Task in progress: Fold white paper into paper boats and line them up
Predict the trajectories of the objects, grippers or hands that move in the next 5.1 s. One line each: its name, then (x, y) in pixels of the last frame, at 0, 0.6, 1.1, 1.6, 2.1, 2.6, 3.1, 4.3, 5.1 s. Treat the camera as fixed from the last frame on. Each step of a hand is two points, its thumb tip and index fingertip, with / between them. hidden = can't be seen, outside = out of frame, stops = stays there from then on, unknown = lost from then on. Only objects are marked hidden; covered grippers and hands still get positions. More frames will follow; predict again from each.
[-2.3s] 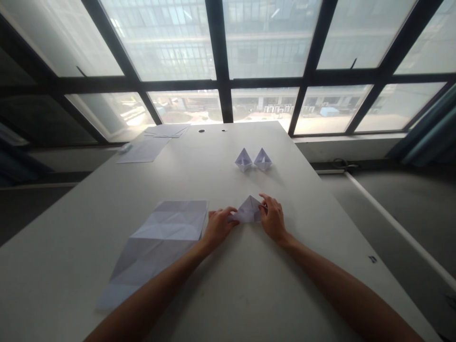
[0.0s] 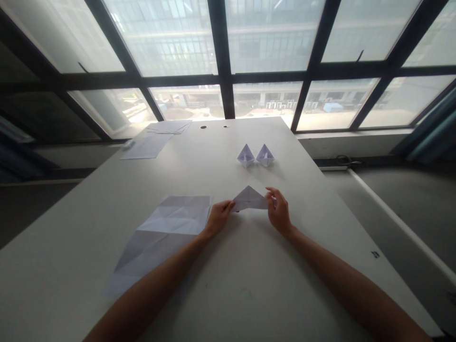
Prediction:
white folded paper boat: (249, 199) (248, 194) (247, 193) (244, 191) (245, 191) (245, 191) (245, 193) (245, 193) (251, 206)
left hand: (236, 202)/(237, 212) (231, 198)/(236, 207) (231, 198)/(236, 207) (229, 196)/(234, 205) (230, 197)/(235, 207) (229, 197)/(235, 206) (230, 198)/(234, 207) (229, 198)/(234, 208) (240, 210)/(243, 198)
right hand: (269, 196)/(266, 189) (278, 187)/(272, 195) (269, 195)/(270, 191) (264, 198)/(267, 190) (270, 193)/(270, 193) (270, 195)/(269, 196) (270, 194)/(269, 192) (267, 193)/(264, 195) (270, 196)/(269, 192)

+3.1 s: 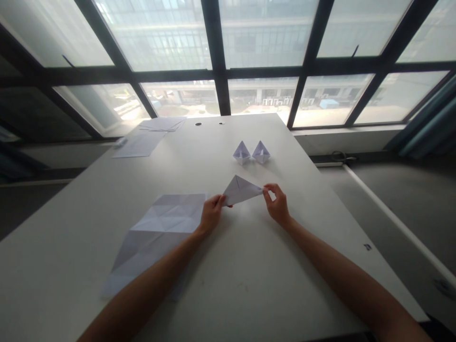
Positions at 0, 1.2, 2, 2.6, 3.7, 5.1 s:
white folded paper boat: (241, 190) (241, 190) (246, 203) (250, 203) (244, 206) (243, 199)
left hand: (225, 195)/(230, 205) (225, 195)/(229, 205) (236, 207)/(239, 195) (234, 216)/(249, 204) (237, 209)/(236, 194) (238, 210)/(238, 194)
right hand: (265, 190)/(264, 188) (262, 190)/(259, 192) (266, 192)/(264, 189) (267, 194)/(266, 193) (257, 204)/(262, 190) (252, 208)/(248, 199)

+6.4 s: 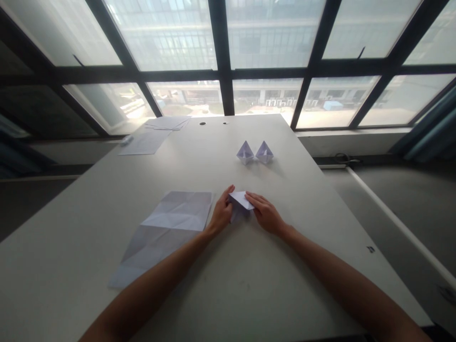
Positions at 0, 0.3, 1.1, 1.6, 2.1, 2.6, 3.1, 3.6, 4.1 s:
white folded paper boat: (241, 203) (239, 210) (250, 209) (248, 213) stops
left hand: (233, 203)/(233, 185) (229, 201)/(238, 189) (250, 224)/(250, 201) (246, 217)/(249, 199) (246, 214)/(249, 198) (247, 217)/(250, 199) (248, 219)/(251, 199) (245, 213)/(248, 198) (247, 215)/(249, 197)
right hand: (255, 207)/(243, 196) (243, 225)/(238, 205) (256, 204)/(253, 194) (253, 211)/(246, 198) (253, 212)/(245, 200) (252, 212)/(245, 200) (255, 208)/(248, 198) (265, 200)/(264, 190) (254, 209)/(245, 201)

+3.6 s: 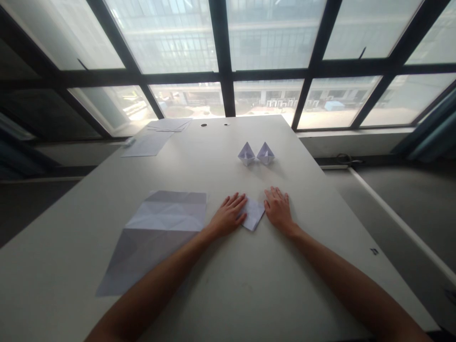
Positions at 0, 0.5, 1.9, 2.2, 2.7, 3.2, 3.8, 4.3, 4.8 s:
left hand: (245, 215)/(248, 199) (247, 216)/(249, 198) (243, 209)/(247, 201) (239, 211)/(247, 208) (241, 208)/(245, 207) (238, 203)/(240, 198) (245, 214)/(249, 200) (247, 221)/(256, 212) (250, 223)/(253, 203)
right hand: (266, 201)/(264, 191) (255, 211)/(245, 202) (254, 211)/(249, 199) (255, 209)/(250, 200) (265, 209)/(253, 203) (260, 201)/(258, 198) (257, 204)/(255, 201) (257, 207)/(252, 199) (257, 208)/(258, 205)

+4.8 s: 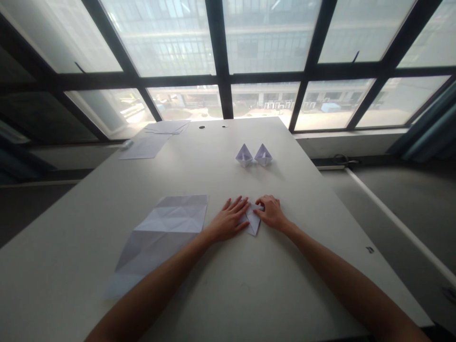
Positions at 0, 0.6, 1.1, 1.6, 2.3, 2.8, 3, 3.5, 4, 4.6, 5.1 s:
white folded paper boat: (252, 218) (249, 206) (248, 200) (247, 203) (241, 213) (241, 223) (242, 224) (245, 209) stops
left hand: (249, 224)/(252, 204) (239, 203)/(240, 196) (244, 207)/(247, 200) (246, 210)/(250, 208) (244, 207)/(244, 214) (239, 202)/(240, 209) (234, 198)/(238, 204) (241, 206)/(247, 204) (239, 205)/(247, 208) (242, 206)/(247, 211) (245, 212)/(245, 218)
right hand: (255, 210)/(256, 206) (257, 199)/(260, 197) (250, 207)/(252, 206) (250, 207)/(254, 211) (249, 213)/(257, 218) (249, 219)/(257, 223) (250, 218)/(257, 222) (251, 206)/(254, 212) (250, 206)/(251, 211) (252, 205)/(250, 209) (243, 218)/(251, 214)

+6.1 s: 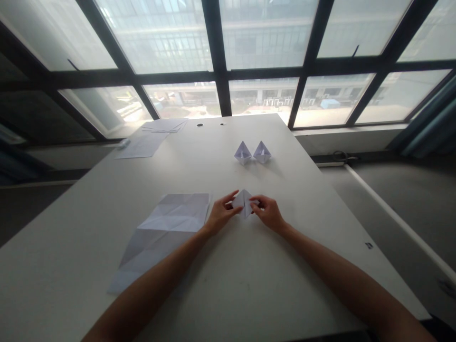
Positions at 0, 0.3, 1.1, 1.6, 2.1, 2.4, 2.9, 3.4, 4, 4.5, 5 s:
white folded paper boat: (244, 203) (245, 212) (246, 220) (245, 217) (245, 220) (245, 222) (243, 200) (239, 196) (239, 202) (237, 207) (237, 214)
left hand: (243, 207)/(238, 191) (247, 210)/(243, 215) (246, 209)/(239, 219) (243, 204)/(241, 216) (245, 208)/(243, 214) (244, 209)/(239, 216) (224, 191)/(225, 197) (233, 198)/(231, 188) (246, 211)/(245, 207) (244, 208)/(245, 205) (228, 191)/(230, 193)
right hand: (251, 204)/(249, 199) (248, 208)/(251, 212) (249, 208)/(258, 215) (250, 206)/(260, 213) (249, 209)/(258, 216) (249, 210)/(259, 216) (261, 191)/(260, 202) (263, 192)/(259, 197) (246, 212)/(252, 218) (243, 213)/(253, 221) (244, 219)/(257, 224)

